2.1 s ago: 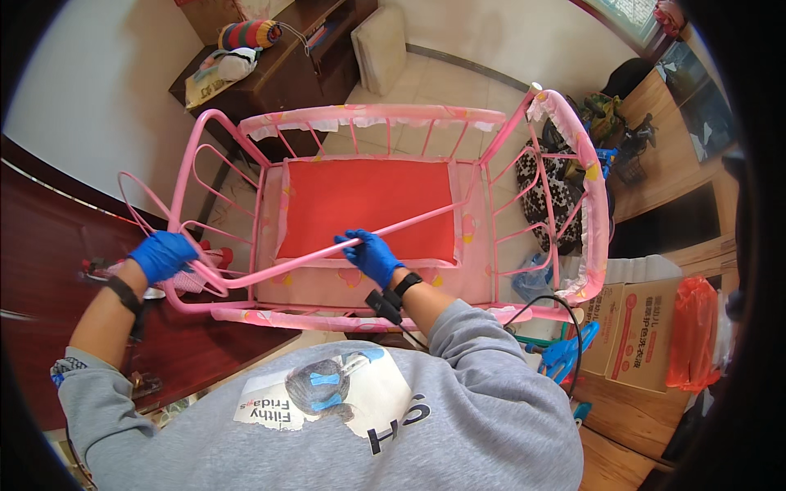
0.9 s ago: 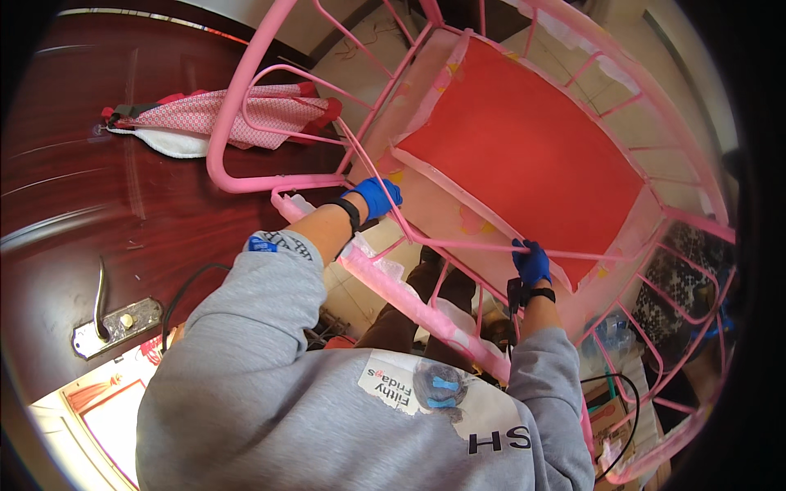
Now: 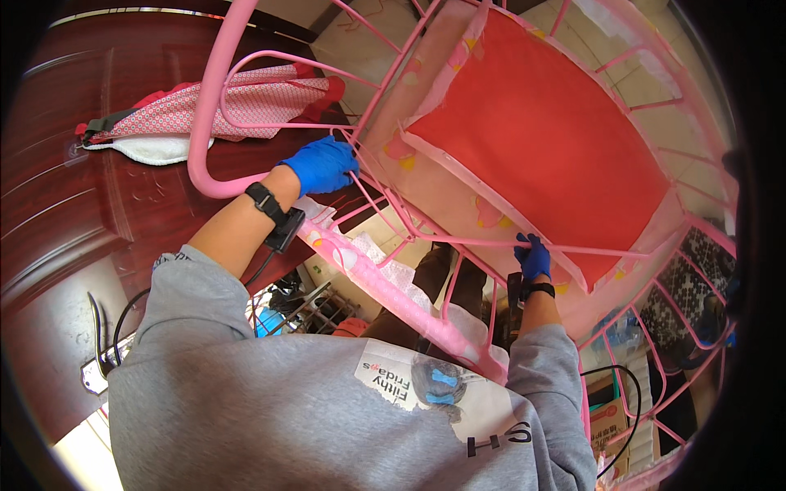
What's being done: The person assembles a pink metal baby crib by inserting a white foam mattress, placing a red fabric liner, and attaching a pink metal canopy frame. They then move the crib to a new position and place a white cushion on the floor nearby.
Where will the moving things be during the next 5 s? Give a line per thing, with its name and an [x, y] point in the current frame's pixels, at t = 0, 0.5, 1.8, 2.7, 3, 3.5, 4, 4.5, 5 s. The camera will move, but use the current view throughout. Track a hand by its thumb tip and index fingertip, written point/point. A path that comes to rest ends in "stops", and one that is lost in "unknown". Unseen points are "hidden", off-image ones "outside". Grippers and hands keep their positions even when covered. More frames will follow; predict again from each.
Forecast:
pink metal canopy frame: [476, 242] [463, 227] [483, 228] [467, 226] [480, 234] [466, 261] hidden hidden hidden
left hand: [344, 181]/[350, 175] [306, 171]/[309, 167] [331, 209]/[330, 208] [338, 209]/[343, 209] [338, 211]/[351, 209] [384, 238]/[396, 219] [351, 362]/[355, 349] [340, 381]/[344, 372] [366, 403]/[368, 395]
right hand: [533, 235]/[528, 233] [514, 224]/[503, 223] [514, 219]/[497, 222] [524, 225]/[506, 227] [524, 229]/[509, 236] [547, 233]/[533, 240] [525, 224]/[515, 231] [444, 228]/[455, 222] [339, 279]/[349, 272]

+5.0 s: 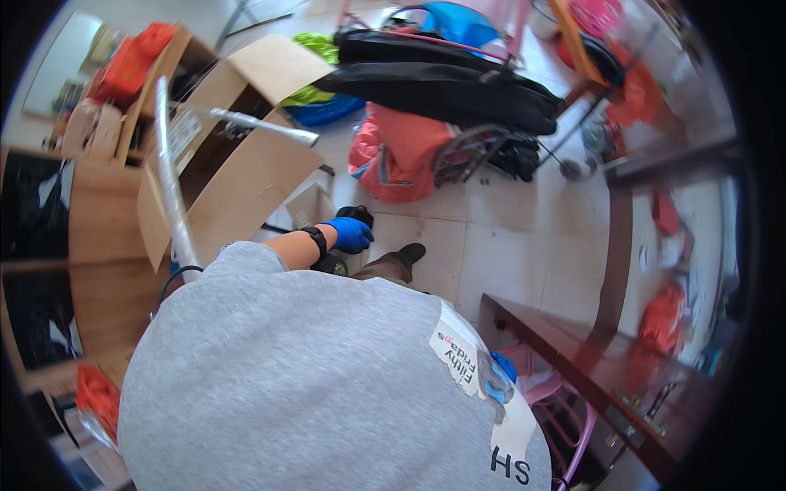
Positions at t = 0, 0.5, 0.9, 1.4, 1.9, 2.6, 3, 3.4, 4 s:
long plastic-wrapped roll: [169, 178] [169, 178] [169, 178] [169, 178] [169, 178] [169, 178] [169, 178] [116, 255] [135, 265]
left hand: [366, 244]/[369, 241] [344, 275]/[348, 271] [340, 268]/[344, 264] [323, 269]/[325, 264] [350, 285]/[346, 279] [337, 271]/[339, 266] [222, 259]/[192, 257] [213, 263]/[183, 273] [218, 247]/[194, 265]
right hand: [498, 357]/[493, 354] [503, 317]/[498, 318] [487, 264]/[482, 268] [449, 196]/[448, 205] [432, 150]/[431, 153] [356, 127]/[361, 141] [313, 132]/[320, 139] [309, 138]/[315, 141] [314, 133]/[310, 137]

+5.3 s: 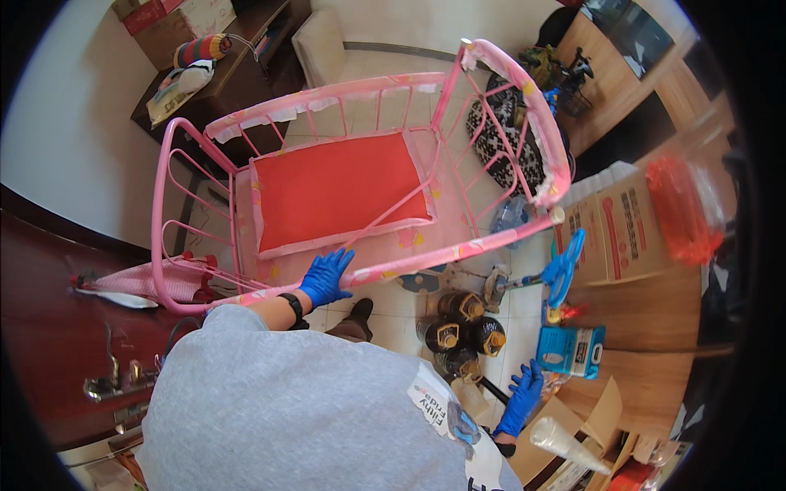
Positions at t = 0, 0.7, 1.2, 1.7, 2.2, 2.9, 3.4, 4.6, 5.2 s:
pink metal baby crib: [346, 203] [339, 206] [342, 204] [354, 202] [342, 205] [332, 208] [351, 182] [328, 166] [328, 166]
left hand: [350, 292]/[351, 257] [335, 300]/[328, 296] [331, 300]/[323, 302] [337, 288]/[324, 297] [321, 286]/[309, 287] [326, 279]/[315, 272] [377, 122]/[366, 104] [436, 16]/[425, 15] [441, 52]/[430, 50]
right hand: [528, 373]/[533, 363] [568, 195]/[580, 187] [557, 166]/[554, 166] [543, 151]/[541, 156] [493, 111]/[494, 115] [471, 102]/[473, 107] [480, 108]/[475, 112] [530, 136]/[527, 141] [527, 108]/[529, 112]

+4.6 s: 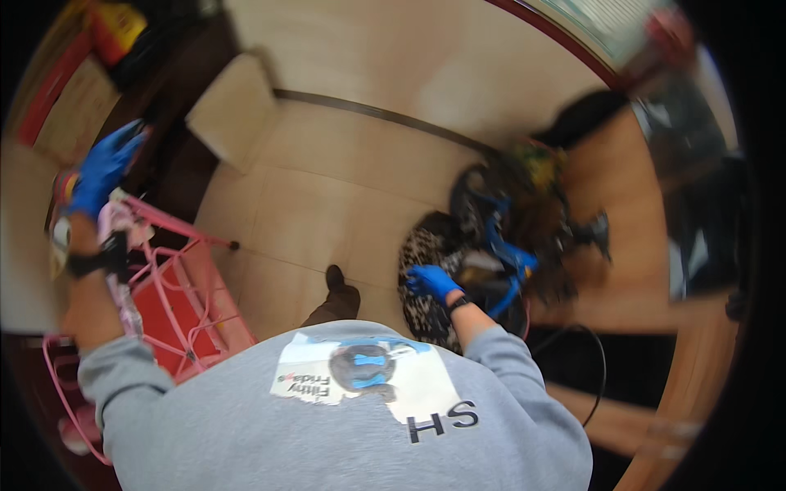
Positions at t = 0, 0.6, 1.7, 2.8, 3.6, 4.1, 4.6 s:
white folded plastic cushion: [233, 110] [233, 110] [233, 110] [250, 101] [250, 102] [255, 103] [261, 106]
left hand: [139, 139]/[137, 129] [257, 119]/[248, 112] [197, 113]/[193, 130] [203, 114]/[201, 125] [204, 118]/[202, 127] [210, 119]/[206, 129] [223, 127]/[218, 137]
right hand: [412, 273]/[408, 275] [436, 185]/[439, 189] [261, 41]/[267, 41] [256, 53]/[262, 56] [266, 59]/[268, 64] [275, 62]/[277, 64] [285, 66]/[284, 66]

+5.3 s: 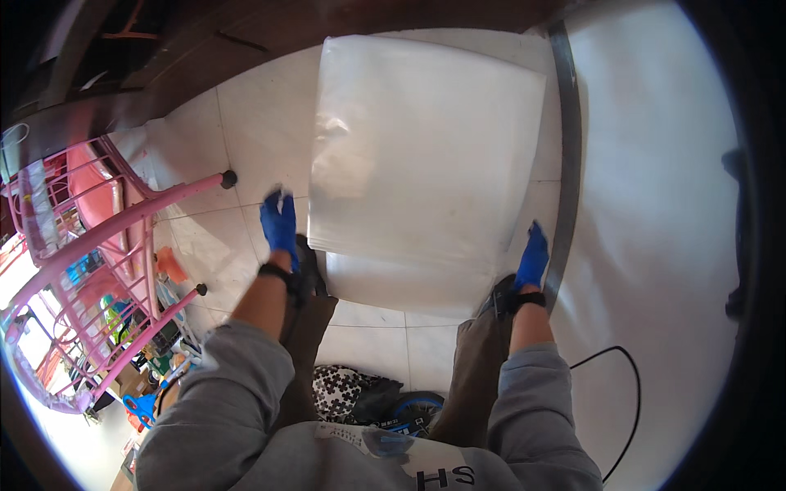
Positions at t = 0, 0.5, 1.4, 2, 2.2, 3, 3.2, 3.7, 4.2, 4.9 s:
white folded plastic cushion: [420, 166] [421, 191] [418, 215] [415, 212] [422, 212] [465, 199] [464, 201] [461, 205] [462, 203] [468, 203]
left hand: [288, 195]/[283, 191] [337, 188]/[320, 184] [322, 223]/[320, 219] [307, 204]/[321, 208] [313, 205]/[326, 207] [362, 130]/[361, 122] [379, 89]/[380, 93] [355, 140]/[364, 139] [355, 184]/[376, 194] [385, 93]/[394, 93]
right hand: [535, 230]/[536, 222] [506, 220]/[521, 225] [506, 262]/[509, 257] [469, 301]/[461, 290] [472, 302]/[463, 291] [538, 292]/[527, 285] [537, 292]/[527, 284] [531, 305]/[518, 292] [531, 297]/[519, 278] [547, 288]/[533, 272]

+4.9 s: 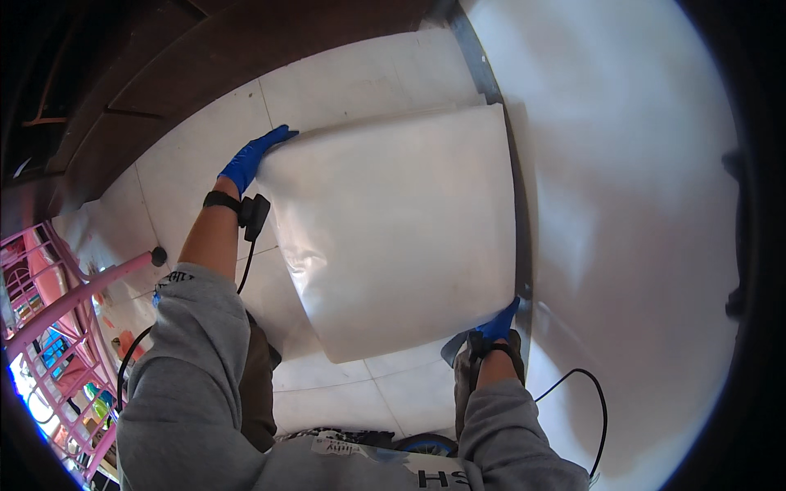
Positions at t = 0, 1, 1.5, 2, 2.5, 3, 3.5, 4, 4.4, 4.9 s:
pink metal baby crib: [55, 319] [55, 319] [55, 319] [55, 319] [39, 311] [53, 336] [63, 361] [80, 372] [85, 387] [95, 403]
white folded plastic cushion: [393, 231] [392, 231] [349, 268] stops
left hand: [276, 133]/[289, 132] [285, 145]/[293, 150] [238, 277]/[223, 251] unknown
right hand: [519, 296]/[498, 284] [520, 296]/[500, 286] [507, 303]/[501, 299] [474, 360]/[466, 345] outside/[339, 481] outside unknown

